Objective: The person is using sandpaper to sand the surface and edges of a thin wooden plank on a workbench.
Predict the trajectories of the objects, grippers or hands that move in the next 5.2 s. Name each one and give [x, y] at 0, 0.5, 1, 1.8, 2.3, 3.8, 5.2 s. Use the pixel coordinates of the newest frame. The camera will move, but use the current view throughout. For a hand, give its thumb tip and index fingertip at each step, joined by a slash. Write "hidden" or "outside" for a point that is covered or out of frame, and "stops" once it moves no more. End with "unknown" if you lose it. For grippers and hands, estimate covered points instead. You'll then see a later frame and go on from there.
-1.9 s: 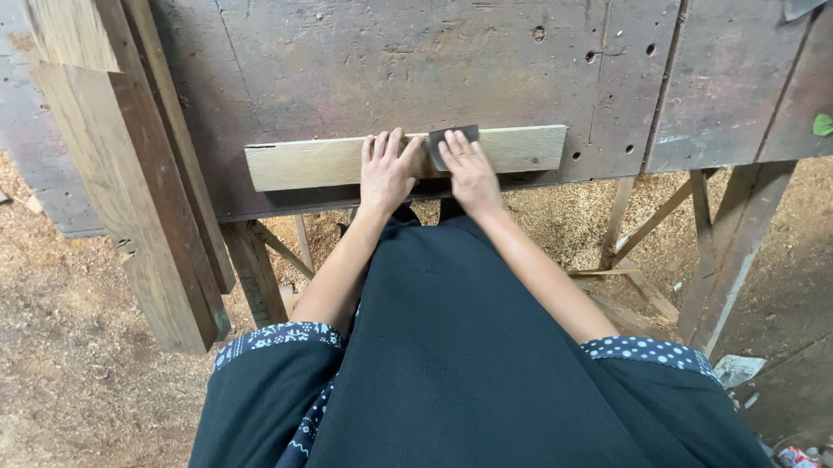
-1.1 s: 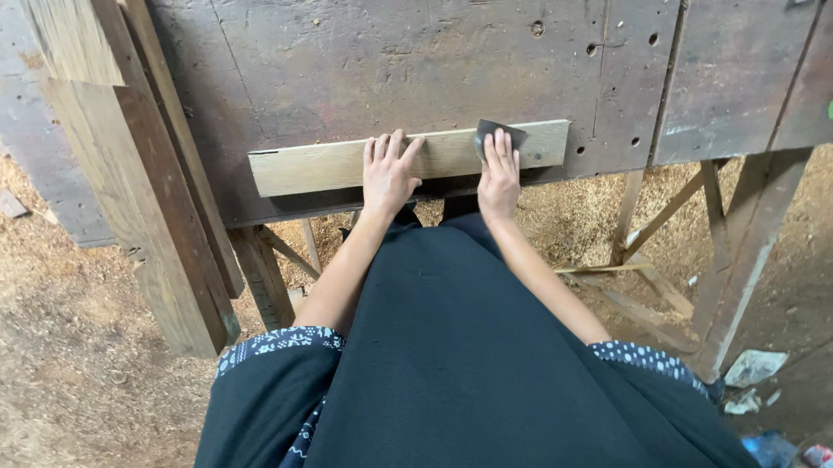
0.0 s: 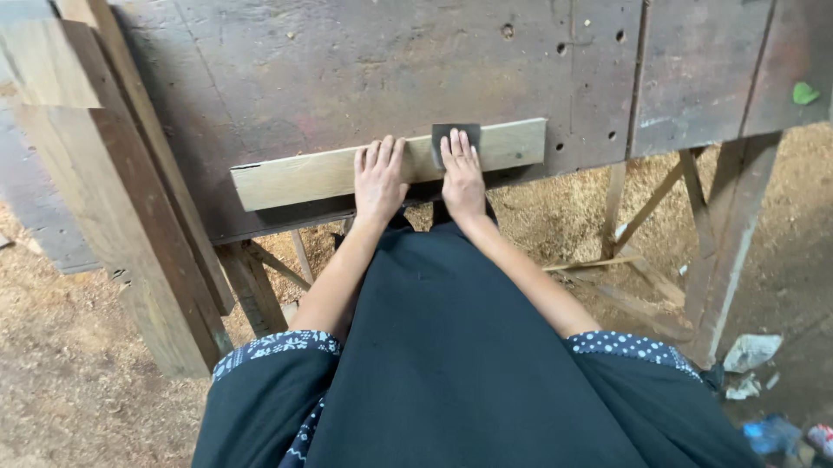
dark sandpaper piece: [456, 144] [438, 146] [464, 138] [471, 143] [490, 141] [506, 145] [433, 160]
right hand: [451, 166]/[445, 136] [436, 169]/[428, 145] [460, 156]/[451, 133] [471, 163]/[461, 138] [475, 159]/[478, 134] [490, 152]/[492, 131] [435, 183]/[426, 163]

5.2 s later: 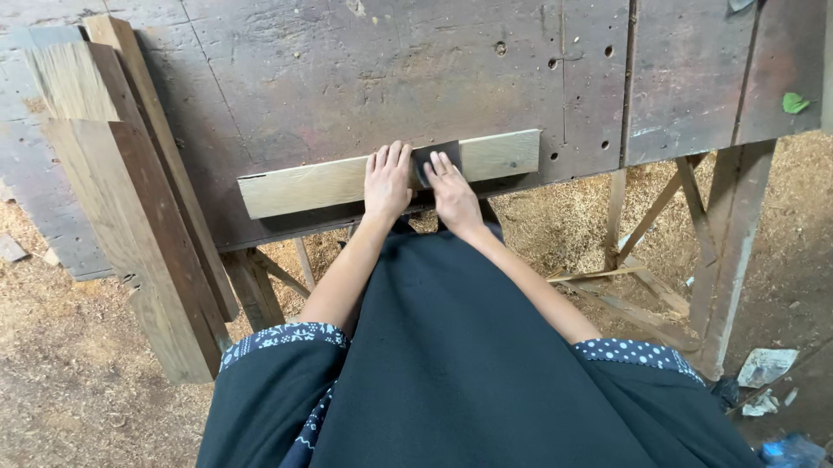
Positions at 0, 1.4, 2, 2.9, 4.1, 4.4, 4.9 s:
dark sandpaper piece: [436, 162] [490, 147] [449, 154] [442, 164] [466, 157] [489, 159] [454, 174]
right hand: [439, 185]/[430, 166] [480, 158]/[477, 138] [450, 175]/[443, 158] [445, 189]/[435, 169] [463, 175]/[457, 158] [478, 176]/[479, 159] [445, 187]/[445, 184]

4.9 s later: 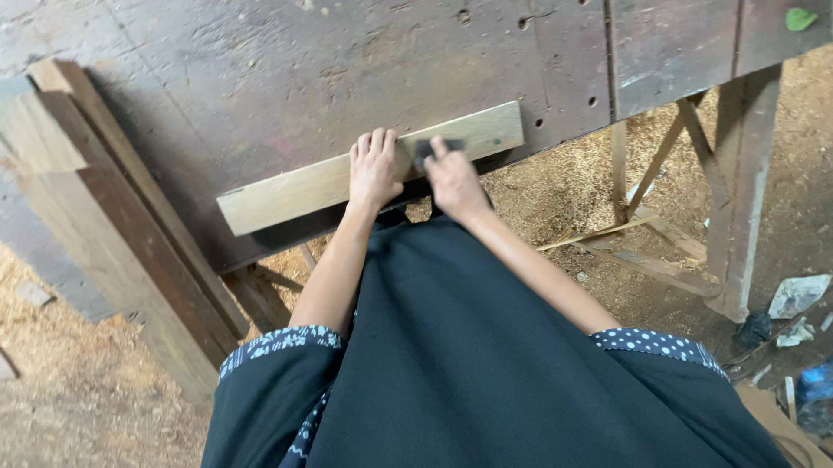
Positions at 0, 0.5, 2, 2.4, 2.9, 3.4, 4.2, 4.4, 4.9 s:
dark sandpaper piece: [439, 155] [441, 138] [462, 129] [443, 125] [462, 126] [463, 131] [498, 120] [465, 130] [504, 111]
left hand: [391, 183]/[392, 134] [387, 181]/[389, 135] [386, 169]/[394, 152] [385, 155]/[392, 146] [395, 162]/[402, 149] [401, 159]/[407, 140] [398, 164]/[407, 141] [404, 160]/[413, 139] [402, 158]/[404, 140]
right hand: [431, 170]/[431, 167] [432, 154]/[429, 141] [441, 144]/[434, 123] [428, 147]/[420, 121] [438, 151]/[437, 122] [446, 158]/[443, 129] [491, 144]/[481, 117] [461, 157]/[448, 131] [488, 133]/[486, 106]

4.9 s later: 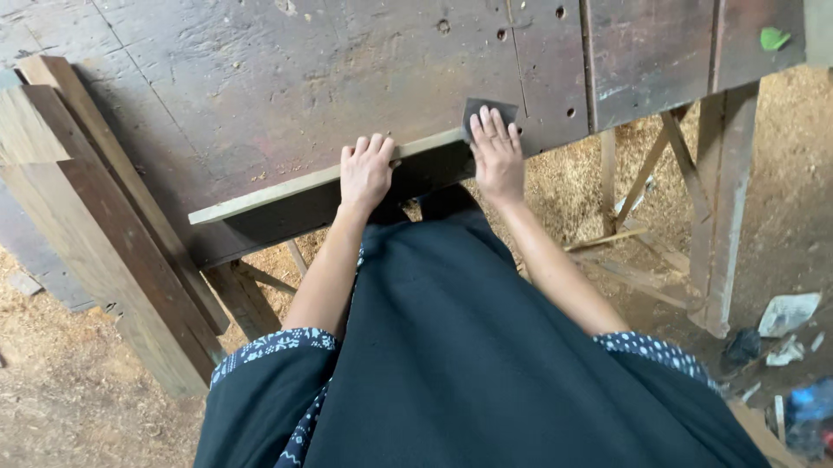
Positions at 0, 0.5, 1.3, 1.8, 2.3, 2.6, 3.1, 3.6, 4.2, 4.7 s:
dark sandpaper piece: [489, 121] [435, 144] [427, 141] [461, 123] [479, 115] [484, 114] [436, 140] [438, 129] [415, 134] [457, 131]
right hand: [474, 142]/[472, 116] [427, 171]/[420, 144] [409, 164]/[408, 135] [444, 147]/[442, 121] [456, 137]/[457, 110] [466, 136]/[465, 111] [424, 162]/[417, 136] [425, 150]/[420, 125] [410, 162]/[399, 136] [437, 150]/[440, 123]

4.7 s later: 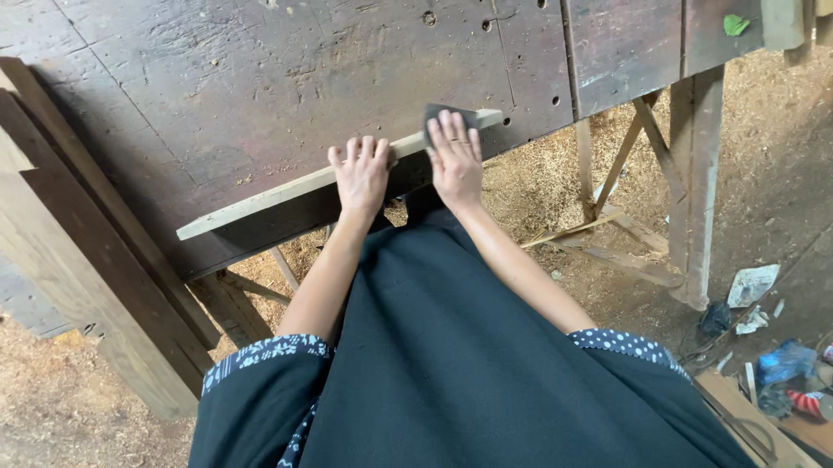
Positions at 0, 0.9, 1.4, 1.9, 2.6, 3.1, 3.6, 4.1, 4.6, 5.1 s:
thin light wooden plank: [341, 172] [329, 171] [351, 160] [352, 156] [358, 150] [354, 157] [347, 164] [334, 169] stops
dark sandpaper piece: [449, 126] [431, 140] [470, 126] [419, 127] [406, 130] [451, 119] [403, 152] [446, 125] [408, 138] [410, 139]
left hand: [386, 159]/[381, 143] [387, 165]/[377, 142] [380, 168]/[367, 135] [382, 157]/[367, 134] [365, 158]/[360, 142] [374, 166]/[362, 140] [368, 162]/[369, 137] [364, 169]/[359, 146] stops
right hand: [429, 146]/[431, 119] [419, 163]/[414, 137] [454, 149]/[453, 122] [414, 156]/[402, 130] [404, 161]/[389, 134] [440, 145]/[435, 118] [401, 178]/[386, 153] [430, 150]/[429, 124] [405, 164]/[393, 139] [395, 165]/[397, 133]

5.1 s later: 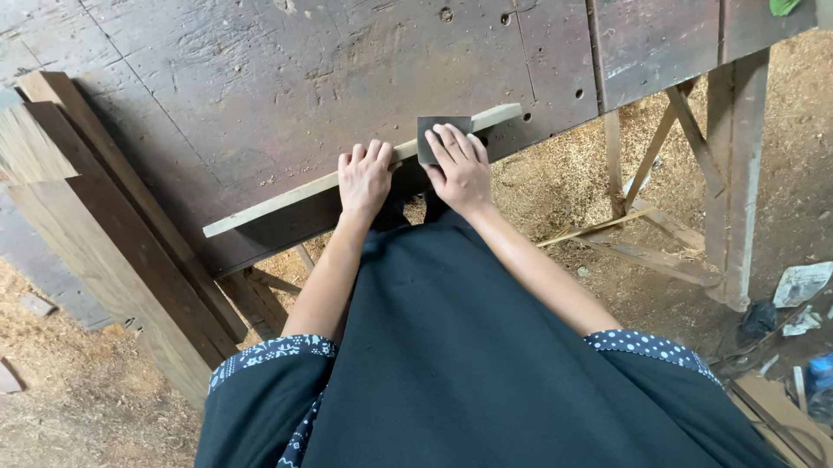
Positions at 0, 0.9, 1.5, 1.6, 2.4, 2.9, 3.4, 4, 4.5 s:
thin light wooden plank: [363, 169] [368, 164] [352, 164] [352, 164] [355, 160] [347, 168] [339, 165] [351, 162] [359, 157]
dark sandpaper piece: [444, 139] [439, 136] [480, 110] [455, 125] [473, 116] [471, 116] [473, 115] [482, 113] [441, 123]
left hand: [394, 165]/[388, 150] [393, 161]/[391, 149] [389, 160]/[377, 150] [384, 159]/[375, 148] [385, 163]/[379, 149] [395, 154]/[383, 131] [397, 153]/[383, 137] [401, 155]/[388, 140] [402, 148]/[392, 130]
right hand: [428, 165]/[430, 133] [424, 160]/[418, 134] [459, 132]/[461, 104] [436, 145]/[434, 117] [454, 138]/[451, 111] [446, 131]/[448, 105] [449, 127]/[457, 99] [458, 129]/[466, 101] [426, 149]/[421, 122]

